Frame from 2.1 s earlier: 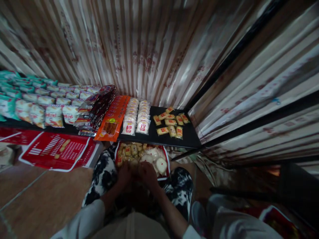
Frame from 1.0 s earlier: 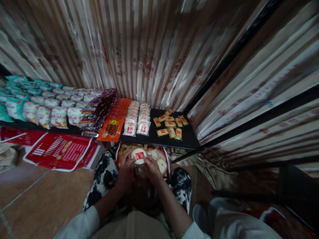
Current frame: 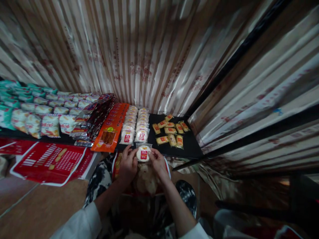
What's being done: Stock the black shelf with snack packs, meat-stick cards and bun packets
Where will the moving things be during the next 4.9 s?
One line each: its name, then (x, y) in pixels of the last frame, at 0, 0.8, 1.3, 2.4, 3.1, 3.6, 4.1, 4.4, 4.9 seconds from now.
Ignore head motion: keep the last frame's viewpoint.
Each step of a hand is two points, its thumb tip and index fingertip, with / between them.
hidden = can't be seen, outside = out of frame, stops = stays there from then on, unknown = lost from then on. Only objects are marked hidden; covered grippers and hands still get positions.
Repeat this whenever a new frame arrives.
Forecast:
white bun packet with red label: (144, 154) (142, 140) (142, 136) (142, 136) (142, 136) (142, 136) (142, 136) hidden hidden
white bun packet with red label: hidden hidden hidden (145, 173) (141, 171) (141, 166) (143, 148) (143, 144) (142, 139)
left hand: (134, 158)/(137, 150) (141, 154)/(144, 144) (142, 149)/(143, 139) (144, 185)/(144, 174) (139, 169)/(139, 166) (136, 165)/(136, 164) (137, 151)/(136, 144) (140, 153)/(143, 145) (141, 152)/(142, 145)
right hand: (148, 152)/(148, 150) (146, 141)/(147, 137) (146, 138)/(148, 134) (152, 173)/(151, 166) (147, 173)/(145, 165) (146, 169)/(144, 168) (148, 149)/(147, 148) (148, 143)/(147, 143) (146, 143)/(148, 139)

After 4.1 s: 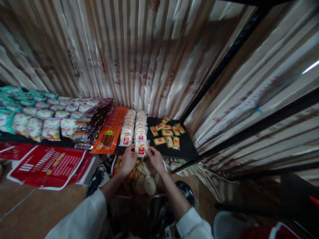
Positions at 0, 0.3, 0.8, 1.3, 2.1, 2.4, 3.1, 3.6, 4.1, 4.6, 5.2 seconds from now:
white bun packet with red label: (142, 149) (142, 145) (141, 141) (141, 138) (141, 139) (141, 139) (141, 139) (141, 139) (141, 139) (141, 139) hidden
white bun packet with red label: hidden hidden hidden hidden (149, 185) (148, 185) (142, 185) (139, 171) (139, 167) (143, 155) (142, 143)
right hand: (146, 150)/(145, 149) (146, 144)/(146, 144) (144, 144)/(146, 141) (145, 141)/(147, 139) (157, 176)/(156, 175) (154, 187)/(155, 182) (151, 184)/(149, 177) (144, 174)/(144, 172) unknown

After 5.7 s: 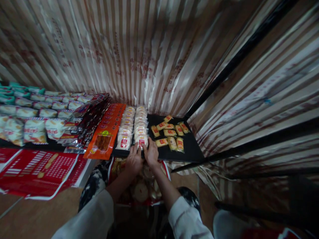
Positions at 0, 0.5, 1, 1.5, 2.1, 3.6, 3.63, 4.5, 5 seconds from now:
white bun packet with red label: hidden hidden hidden (157, 186) (146, 177) (125, 143) stops
left hand: (139, 156)/(141, 147) (140, 166)/(144, 159) (146, 191)/(149, 186) (145, 190)/(149, 185) (142, 180)/(140, 178) (124, 149)/(122, 140) (124, 148)/(122, 140) (137, 171)/(141, 166) unknown
right hand: (144, 144)/(148, 138) (157, 167)/(155, 163) (156, 189)/(156, 180) (163, 184)/(161, 176) (153, 179)/(153, 174) (129, 150)/(132, 141) (129, 150)/(132, 141) (159, 178)/(159, 171) (156, 175)/(154, 171)

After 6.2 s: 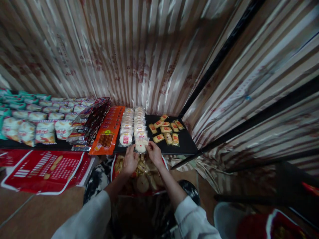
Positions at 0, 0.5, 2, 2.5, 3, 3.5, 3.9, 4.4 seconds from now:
white bun packet with red label: hidden hidden hidden (140, 177) (139, 171) (134, 162) (128, 148) (126, 143)
left hand: (136, 154)/(136, 145) (137, 154)/(140, 148) (137, 184)/(139, 179) (139, 180)/(141, 176) (135, 164)/(136, 167) unknown
right hand: (146, 146)/(146, 143) (146, 142)/(147, 139) (145, 180)/(143, 176) (146, 181)/(142, 175) (142, 176)/(139, 170) (138, 162)/(137, 158) (133, 147)/(134, 142) (131, 144)/(133, 136)

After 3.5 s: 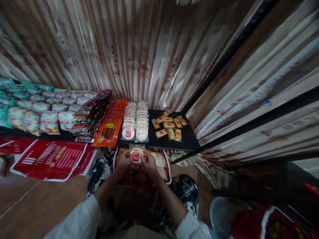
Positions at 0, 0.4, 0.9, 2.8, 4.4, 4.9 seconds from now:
white bun packet with red label: (136, 155) (130, 141) (128, 136) stops
white bun packet with red label: hidden hidden hidden (153, 161) hidden (144, 160)
right hand: (140, 155)/(139, 151) (135, 140)/(136, 136) (133, 137)/(135, 130) (158, 158)/(155, 154) unknown

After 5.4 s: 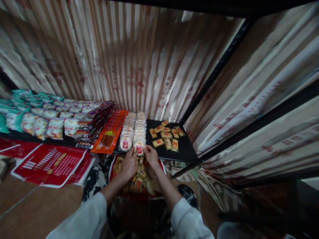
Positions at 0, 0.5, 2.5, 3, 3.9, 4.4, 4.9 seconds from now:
white bun packet with red label: hidden hidden (150, 186) (150, 187) (139, 169) (139, 153) (140, 150)
right hand: (144, 148)/(143, 147) (144, 146)/(145, 144) (156, 192)/(155, 184) (157, 185)/(155, 183) (143, 170)/(143, 169) (143, 153)/(143, 151) (144, 150)/(144, 149)

